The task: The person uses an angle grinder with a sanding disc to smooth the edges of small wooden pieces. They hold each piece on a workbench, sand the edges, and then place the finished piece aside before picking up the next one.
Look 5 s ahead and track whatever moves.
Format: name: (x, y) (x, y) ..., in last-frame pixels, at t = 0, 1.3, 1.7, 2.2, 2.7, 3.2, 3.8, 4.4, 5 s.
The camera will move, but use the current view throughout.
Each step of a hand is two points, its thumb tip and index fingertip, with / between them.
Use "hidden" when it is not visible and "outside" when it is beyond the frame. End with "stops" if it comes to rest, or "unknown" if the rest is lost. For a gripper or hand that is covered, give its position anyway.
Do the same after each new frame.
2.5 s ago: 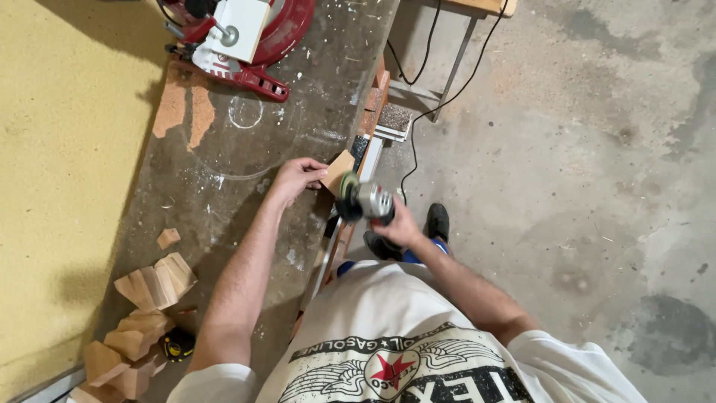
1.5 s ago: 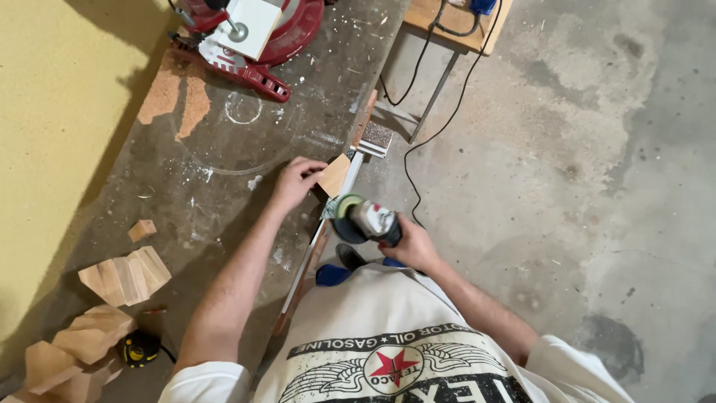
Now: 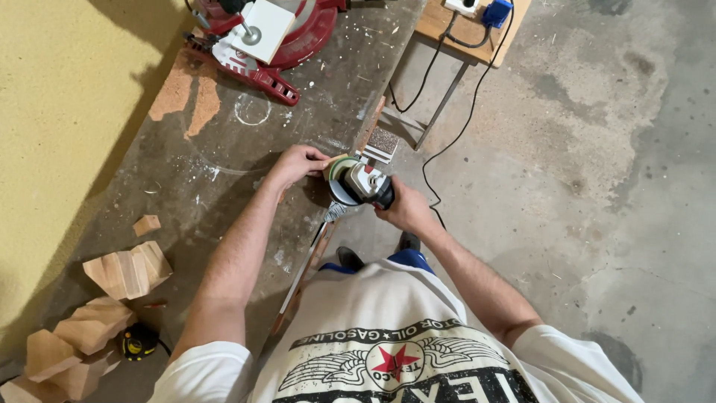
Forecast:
angle grinder with sanding disc: (367, 185) (370, 221) (369, 186) (418, 195) (390, 191) (359, 209) (378, 201) (369, 213) (361, 200)
small tapered wooden block: (332, 166) (336, 174) (336, 167) (341, 166) (214, 227) (190, 244) stops
small tapered wooden block: (49, 355) (49, 355) (49, 355) (49, 355) (49, 355) (35, 371) (215, 204) (334, 173) (335, 169)
left hand: (330, 166)/(329, 158) (330, 165)/(327, 158) (329, 165)/(328, 158) (351, 184)/(331, 153) (226, 238)/(202, 235) (59, 342)/(6, 369) (229, 229)/(188, 214) (324, 175)/(322, 163) (325, 172)/(323, 166)
right hand: (374, 214)/(387, 188) (376, 250)/(384, 219) (381, 214)/(389, 186) (417, 227)/(435, 208) (392, 223)/(400, 193) (366, 241)/(369, 212) (376, 234)/(390, 208) (372, 243)/(386, 216) (367, 230)/(381, 202)

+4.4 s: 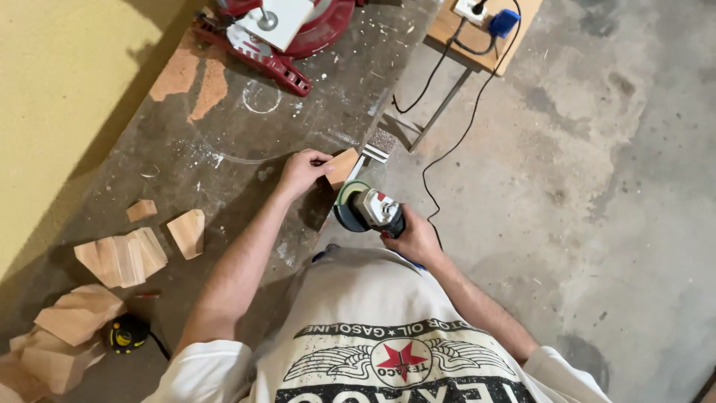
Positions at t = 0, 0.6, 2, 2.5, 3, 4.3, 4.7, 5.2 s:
angle grinder with sanding disc: (377, 209) (369, 196) (362, 221) (374, 186) (387, 215) (394, 213) (380, 200) (378, 221)
right hand: (379, 239)/(394, 213) (374, 226)/(389, 199) (359, 244)/(371, 218) (378, 215)/(393, 189) (385, 245)/(402, 221) (396, 241)/(409, 218) (385, 230)/(396, 201) (383, 249)/(393, 221)

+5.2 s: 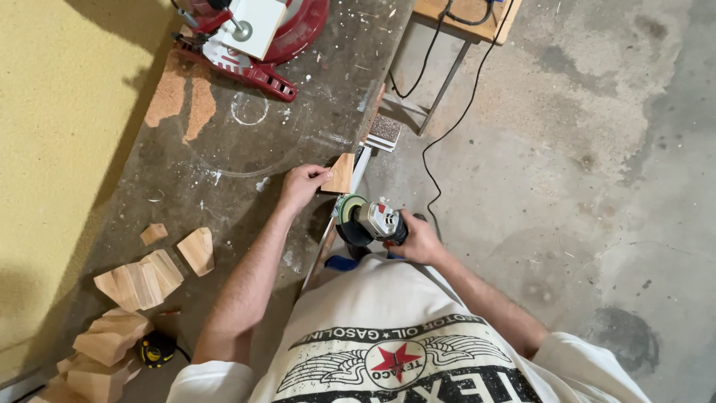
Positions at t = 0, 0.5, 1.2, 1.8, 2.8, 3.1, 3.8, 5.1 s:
angle grinder with sanding disc: (378, 221) (378, 182) (381, 181) (421, 206) (374, 208) (374, 190) (375, 186) (426, 206)
small tapered wooden block: (339, 174) (336, 174) (337, 174) (324, 177) (340, 169) (338, 166) (338, 168) (342, 171)
left hand: (331, 177)/(329, 173) (333, 177)/(331, 173) (332, 177)/(330, 173) (324, 172)/(324, 163) (332, 161)/(331, 154) (331, 162)/(331, 155) (334, 160)/(333, 154) (351, 211)/(341, 171)
right hand: (385, 248)/(393, 218) (374, 210)/(384, 185) (390, 209)/(399, 180) (419, 240)/(434, 212) (386, 235)/(393, 204) (383, 220)/(395, 187) (371, 212)/(385, 190) (424, 239)/(439, 212)

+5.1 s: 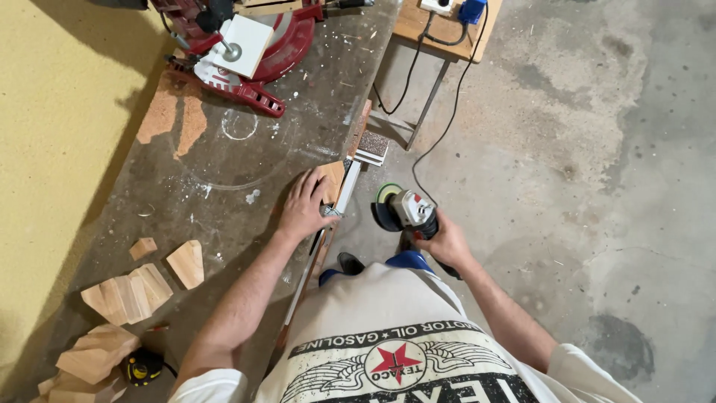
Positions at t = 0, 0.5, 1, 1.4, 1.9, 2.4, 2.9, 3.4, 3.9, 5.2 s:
angle grinder with sanding disc: (412, 210) (401, 217) (371, 223) (364, 197) (364, 222) (399, 198) (387, 216) (363, 214) (363, 230) (368, 188)
left hand: (339, 218)/(328, 179) (323, 171)/(323, 161) (323, 180)/(321, 173) (324, 181)/(321, 174) (324, 181)/(322, 174) (309, 191)/(325, 173) (320, 182)/(308, 162) (319, 173)/(321, 162) stops
right hand: (411, 243)/(424, 216) (399, 246)/(412, 221) (380, 251)/(388, 221) (370, 226)/(381, 202) (360, 243)/(372, 220) (388, 224)/(404, 204) (388, 245)/(400, 219) (375, 241)/(382, 211) (376, 254)/(379, 223) (374, 215)/(382, 188)

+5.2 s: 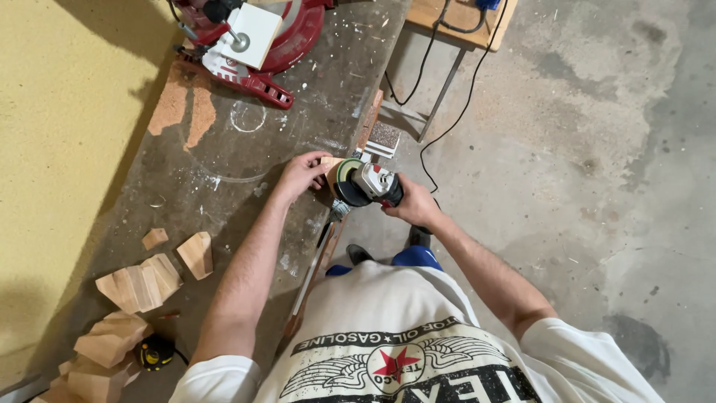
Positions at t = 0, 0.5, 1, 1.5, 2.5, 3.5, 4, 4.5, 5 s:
angle grinder with sanding disc: (375, 182) (405, 206) (423, 183) (397, 179) (369, 191) (410, 200) (375, 218) (363, 206) (365, 230)
small tapered wooden block: (331, 169) (339, 174) (285, 191) (255, 234) (183, 256) stops
small tapered wooden block: (102, 347) (102, 347) (102, 347) (102, 347) (105, 343) (320, 162) (333, 176) stops
left hand: (325, 165)/(326, 154) (342, 179)/(333, 148) (285, 191)/(284, 159) (258, 233)/(261, 204) (110, 317)/(68, 354) (329, 166)/(323, 148) (324, 174)/(323, 168) stops
right hand: (381, 210)/(390, 182) (405, 236)/(419, 213) (417, 214)/(432, 192) (399, 214)/(409, 188) (378, 223)/(378, 192) (402, 232)/(421, 208) (384, 248)/(392, 214) (373, 235)/(383, 204) (370, 253)/(378, 222)

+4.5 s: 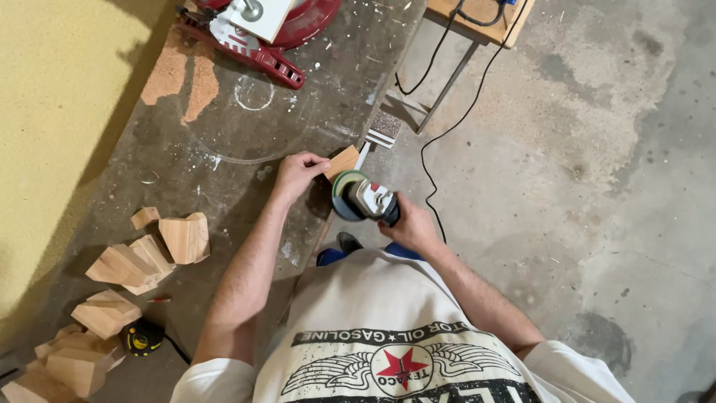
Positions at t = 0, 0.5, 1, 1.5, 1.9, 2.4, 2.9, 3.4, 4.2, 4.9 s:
angle grinder with sanding disc: (371, 199) (371, 224) (375, 186) (371, 214) (369, 203) (402, 218) (404, 216) (372, 213) (370, 210) (370, 218)
small tapered wooden block: (342, 163) (343, 167) (340, 165) (342, 163) (342, 162) (335, 175) (326, 171) (335, 168) stops
left hand: (329, 167)/(328, 161) (330, 165)/(328, 159) (329, 167)/(327, 160) (330, 166)/(329, 160) (328, 166)/(327, 159) (322, 184)/(344, 157) (321, 168)/(310, 174) (326, 170)/(322, 178) stops
right hand: (380, 229)/(391, 199) (375, 247)/(384, 216) (366, 211)/(382, 189) (373, 241)/(384, 209) (381, 230)/(391, 199) (403, 249)/(416, 219) (404, 247)/(416, 217) (381, 241)/(389, 209) (367, 235)/(379, 210) (370, 243)/(381, 217)

